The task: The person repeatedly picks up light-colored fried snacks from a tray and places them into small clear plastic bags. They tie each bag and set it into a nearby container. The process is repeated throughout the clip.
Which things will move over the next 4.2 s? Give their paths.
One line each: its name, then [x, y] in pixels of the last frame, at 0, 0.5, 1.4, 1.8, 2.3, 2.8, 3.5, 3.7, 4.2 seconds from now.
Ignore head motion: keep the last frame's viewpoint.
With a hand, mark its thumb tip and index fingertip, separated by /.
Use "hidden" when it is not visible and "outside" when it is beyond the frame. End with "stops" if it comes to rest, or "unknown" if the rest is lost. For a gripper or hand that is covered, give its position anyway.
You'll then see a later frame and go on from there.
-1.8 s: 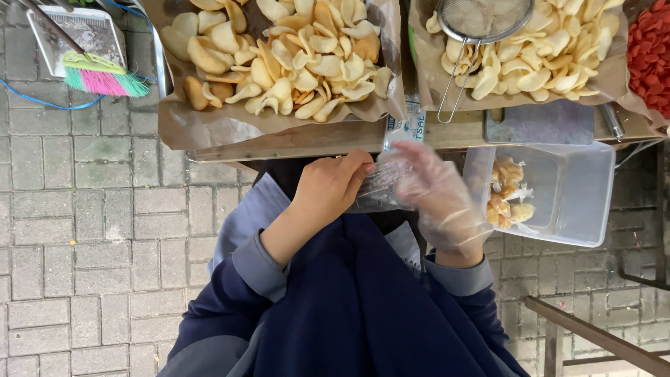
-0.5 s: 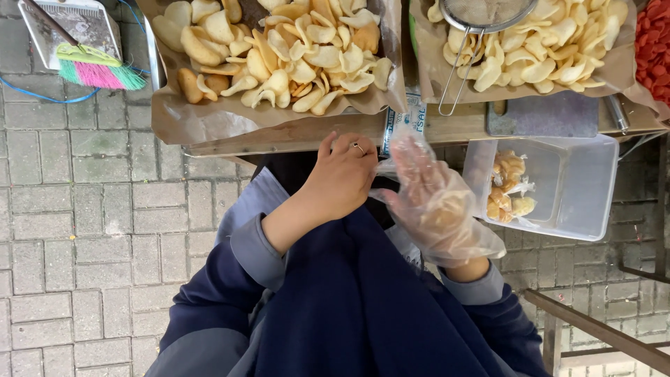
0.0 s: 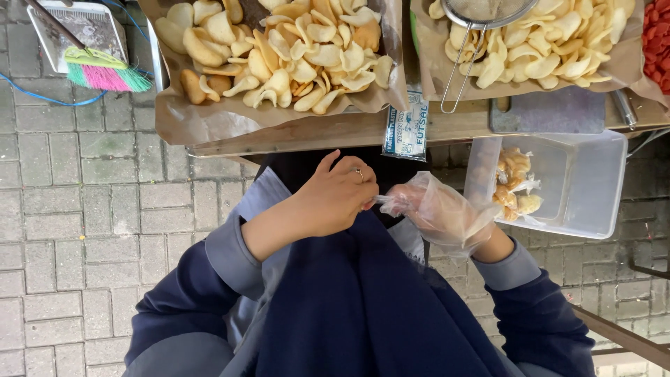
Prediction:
small clear bag of fried snacks: [381, 200] [381, 196] [375, 159] [375, 175] [376, 191] [370, 196] [371, 211] [373, 212] [376, 207]
left hand: [360, 199]/[367, 199] [376, 193]/[368, 194] [366, 173]/[362, 177] [370, 186]/[365, 183] [382, 181]/[379, 180] [384, 180]/[380, 173] [380, 199]/[379, 192] [380, 205]/[380, 200] [374, 196]/[376, 189]
right hand: [376, 184]/[386, 174] [396, 190]/[405, 188] [367, 204]/[368, 210] [379, 188]/[378, 191] [393, 189]/[381, 176] [395, 178]/[389, 196] [380, 198]/[402, 123] [384, 210]/[397, 124] [366, 186]/[385, 144]

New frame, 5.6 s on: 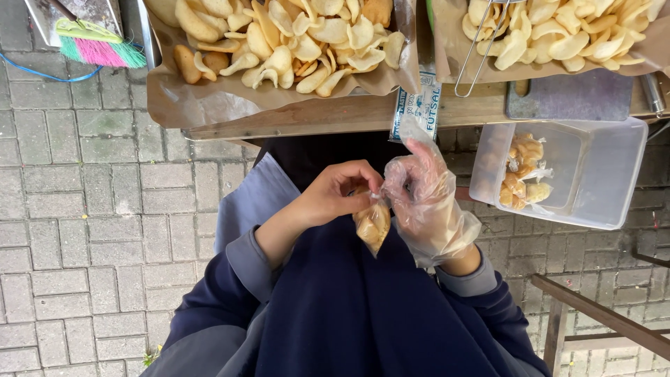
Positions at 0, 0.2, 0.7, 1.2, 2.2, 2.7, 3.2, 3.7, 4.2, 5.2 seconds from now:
small clear bag of fried snacks: [373, 222] [358, 226] [354, 215] [383, 207] [608, 179] [568, 194] stops
blue and white packet of plastic bags: [416, 107] [416, 107] [416, 107] [416, 107] [416, 107] [418, 103] [387, 161] [394, 156] [419, 172] [388, 172]
left hand: [375, 198]/[378, 190] [373, 209]/[374, 201] [366, 194]/[367, 191] [372, 204]/[384, 203] [405, 189]/[413, 181] [419, 132]/[430, 120] [348, 142]/[355, 137] [354, 150]/[354, 139] [421, 168]/[428, 173] [385, 176]/[378, 166]
right hand: [386, 177]/[401, 135] [386, 180]/[397, 152] [391, 196]/[394, 197] [385, 208]/[399, 219] [584, 181]/[582, 169] [480, 162]/[468, 151] [479, 174]/[491, 145] [409, 220]/[430, 162] [410, 178]/[425, 172] [377, 188]/[383, 175]

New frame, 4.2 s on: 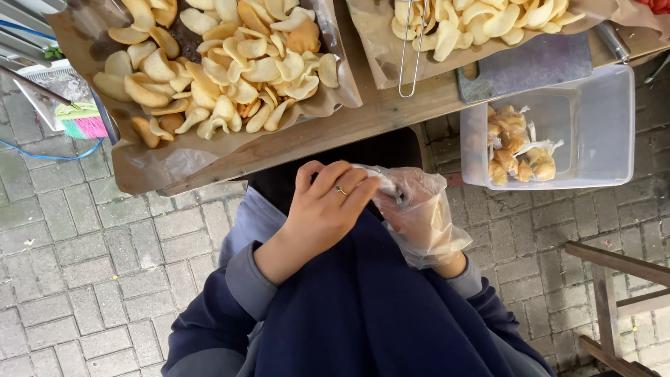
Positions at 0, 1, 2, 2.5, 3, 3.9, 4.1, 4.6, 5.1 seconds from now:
blue and white packet of plastic bags: [374, 181] [361, 182] [380, 190] [377, 195] [380, 194] [388, 203] [386, 201] [409, 179] [390, 196]
bunch of clear plastic bags: hidden hidden hidden hidden [341, 196] [342, 229] [340, 227] [308, 194] [336, 223]
left hand: [370, 179]/[378, 181] [354, 188]/[345, 180] [354, 190]/[347, 205] [360, 195]/[343, 191] [359, 212]/[352, 176] [372, 203]/[356, 211] [367, 206]/[342, 204] [297, 165]/[291, 167] [358, 186]/[356, 188]
right hand: [370, 187]/[381, 179] [356, 199]/[360, 184] [399, 192]/[399, 174] [385, 198]/[391, 183] [398, 194]/[406, 181] [405, 199]/[411, 185] [404, 197]/[407, 185] [436, 173]/[443, 172] [416, 188]/[419, 181]

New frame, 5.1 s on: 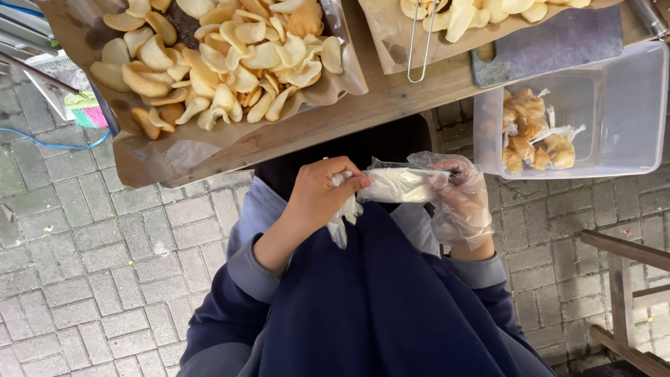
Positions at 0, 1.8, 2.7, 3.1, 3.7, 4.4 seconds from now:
blue and white packet of plastic bags: [400, 185] [372, 99] stops
bunch of clear plastic bags: [342, 215] hidden outside stops
small clear plastic bag: hidden [458, 132] [465, 131] [448, 137] [385, 248] [383, 226]
right hand: [427, 177]/[431, 169] [490, 132]/[514, 110] [499, 129]/[519, 112] [493, 141]/[521, 122] [419, 221]/[455, 180] [412, 227]/[417, 209]

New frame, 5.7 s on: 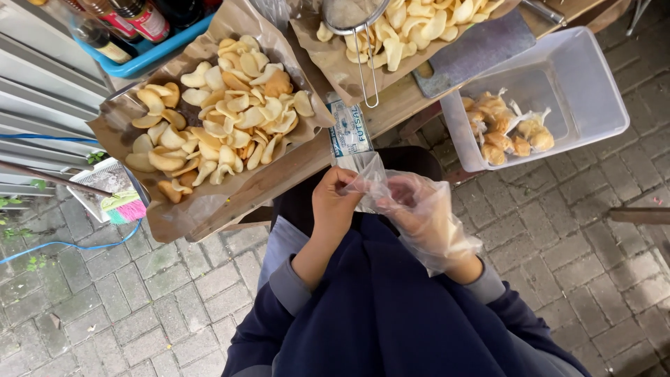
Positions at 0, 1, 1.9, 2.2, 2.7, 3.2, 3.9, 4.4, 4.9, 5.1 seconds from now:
small clear plastic bag: [366, 181] [361, 196] [431, 177] [462, 187] [449, 176] [381, 173] [364, 172] [356, 177] [340, 186] [340, 172]
left hand: [368, 183]/[356, 185] [343, 182]/[344, 193] [401, 90]/[392, 93] [393, 56]/[387, 58] [383, 309]/[420, 293] [375, 183]/[370, 171] [358, 178]/[351, 185] [343, 177]/[343, 181] [326, 184]/[324, 197] [333, 187]/[320, 167]
right hand: [370, 195]/[383, 176] [371, 187]/[370, 187] [430, 174]/[443, 181] [467, 181]/[478, 189] [460, 177]/[465, 184] [393, 171]/[397, 173] [377, 157]/[389, 177] [386, 170]/[388, 178] [357, 175]/[364, 190] [352, 175]/[358, 180]

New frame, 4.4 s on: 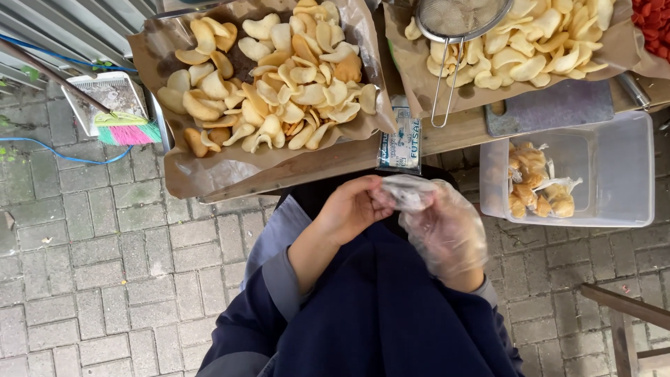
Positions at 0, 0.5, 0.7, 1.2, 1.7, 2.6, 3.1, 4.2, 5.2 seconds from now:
small clear plastic bag: [404, 193] [382, 195] [391, 183] [364, 171] [331, 181] [185, 194] [176, 174] [190, 142] [182, 139]
pale curved fried snack: hidden hidden hidden hidden hidden [200, 47] [204, 49] [195, 140] [187, 135]
pale curved fried snack: hidden hidden hidden hidden hidden [215, 84] [215, 84] [215, 84] [155, 90]
left hand: [386, 186]/[384, 190] [368, 188]/[363, 202] [377, 195]/[371, 170] [350, 167]/[355, 166] [337, 168]/[348, 162] [171, 193]/[190, 181] [158, 176]/[182, 150] [211, 135]/[206, 122] [174, 140]/[182, 118]
right hand: [446, 200]/[444, 208] [404, 190]/[406, 209] [403, 190]/[409, 198] [398, 177]/[413, 165] [317, 188]/[328, 178] [191, 55]/[212, 35] [210, 46]/[217, 37] [166, 129]/[172, 112] [107, 68]/[112, 29]

